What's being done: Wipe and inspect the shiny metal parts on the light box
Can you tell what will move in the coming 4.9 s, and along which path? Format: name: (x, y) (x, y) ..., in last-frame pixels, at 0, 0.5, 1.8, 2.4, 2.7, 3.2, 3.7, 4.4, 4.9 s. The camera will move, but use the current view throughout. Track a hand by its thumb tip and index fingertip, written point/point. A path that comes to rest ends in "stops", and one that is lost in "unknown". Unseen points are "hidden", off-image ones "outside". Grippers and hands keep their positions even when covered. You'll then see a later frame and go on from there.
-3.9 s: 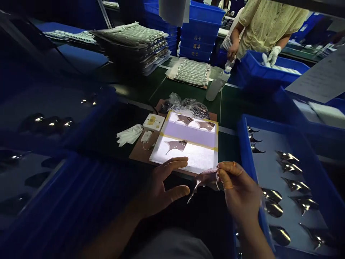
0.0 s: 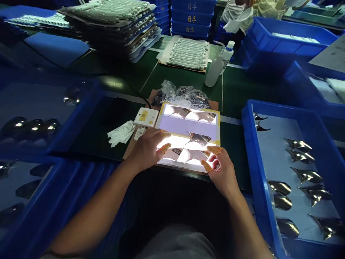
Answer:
white wiping cloth: (121, 134) (121, 134) (121, 134) (121, 134) (121, 134) (121, 134) (129, 127) (112, 137) (120, 160)
shiny curved metal part: (172, 153) (170, 146) (170, 145) (166, 134) (171, 140) stops
shiny curved metal part: (199, 139) (199, 139) (196, 146) (169, 153) (166, 154) stops
shiny curved metal part: (196, 155) (194, 156) (197, 161) (197, 162) (197, 162) (197, 163) (202, 161) (198, 158) (228, 155)
left hand: (170, 145)/(172, 136) (162, 151)/(168, 142) (162, 149)/(166, 141) (159, 140)/(161, 133) (164, 142)/(167, 135) (107, 131)/(111, 128) (129, 132)/(131, 129) (98, 132)/(92, 132) unknown
right hand: (203, 161)/(206, 151) (203, 155)/(206, 150) (208, 147)/(211, 142) (176, 150)/(180, 147) (179, 153)/(182, 148) (207, 169)/(215, 177) (204, 171)/(213, 170) (203, 166)/(205, 157) (238, 164)/(218, 161)

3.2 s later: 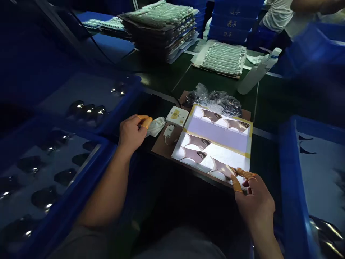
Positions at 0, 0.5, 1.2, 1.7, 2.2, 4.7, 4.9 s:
white wiping cloth: (156, 127) (162, 122) (153, 128) (160, 150) (171, 181) (247, 52) (247, 52)
shiny curved metal part: (220, 169) (227, 169) (223, 165) (262, 170) (227, 157) (228, 161) (228, 161)
left hand: (147, 122)/(149, 120) (161, 126)/(163, 123) (143, 122)/(138, 121) unknown
right hand: (235, 179)/(243, 189) (232, 180)/(241, 181) (231, 174)/(234, 166) (279, 182)/(254, 174) (235, 168)/(239, 157) (255, 72)/(257, 73) (250, 73)/(257, 72)

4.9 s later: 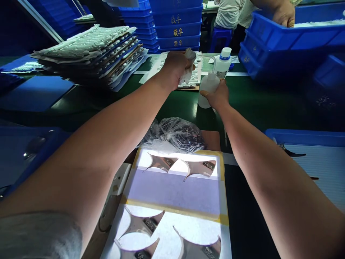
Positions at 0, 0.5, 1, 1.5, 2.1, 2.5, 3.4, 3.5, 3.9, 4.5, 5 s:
white wiping cloth: (188, 65) (189, 65) (129, 97) hidden hidden hidden hidden hidden hidden outside outside
shiny curved metal part: (201, 249) (201, 249) (201, 249) (201, 249) outside outside outside outside outside outside outside
right hand: (205, 85)/(214, 81) (205, 86)/(214, 81) (206, 105)/(225, 80) outside/(213, 229) outside unknown

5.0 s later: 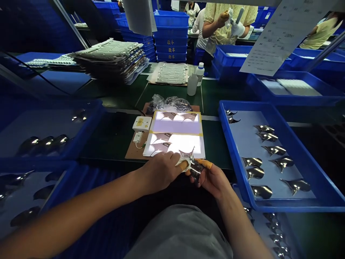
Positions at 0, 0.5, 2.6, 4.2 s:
white wiping cloth: (184, 163) (177, 156) (146, 167) hidden
shiny curved metal part: (161, 147) (161, 147) (161, 147) (236, 125)
shiny curved metal part: (194, 165) (196, 158) hidden (244, 147)
left hand: (175, 167)/(182, 164) (166, 160)/(175, 158) (146, 169)/(151, 167) unknown
right hand: (197, 160)/(189, 163) (199, 155)/(193, 159) (235, 138)/(234, 128) (231, 129)/(227, 120)

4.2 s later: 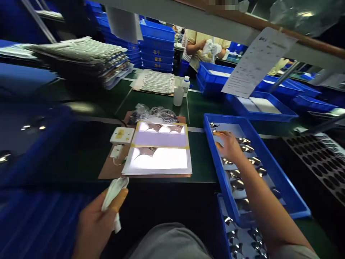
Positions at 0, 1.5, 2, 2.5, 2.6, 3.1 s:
white wiping cloth: hidden hidden hidden (126, 185) (123, 190) (111, 194)
shiny curved metal part: (146, 152) (232, 124) stops
shiny curved metal part: (219, 139) (223, 150) stops
shiny curved metal part: (216, 132) (216, 132) (216, 131) (192, 133) (168, 145) (157, 159)
right hand: (215, 143)/(211, 135) (235, 123)/(233, 119) (220, 131)/(220, 129) (200, 130)/(197, 126) (179, 141)/(175, 138) (170, 160)/(164, 152)

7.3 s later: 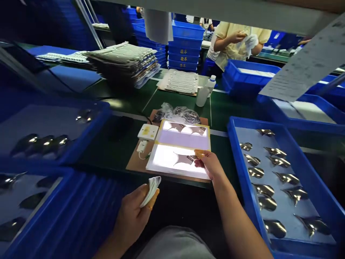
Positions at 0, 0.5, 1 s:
white wiping cloth: (151, 190) (156, 186) (175, 177)
shiny curved metal part: (185, 160) (184, 158) (198, 159)
left hand: (153, 196)/(156, 202) (158, 190)/(162, 187) (166, 185)/(177, 182)
right hand: (194, 153)/(196, 154) (186, 162)/(187, 150) (205, 159)/(195, 165)

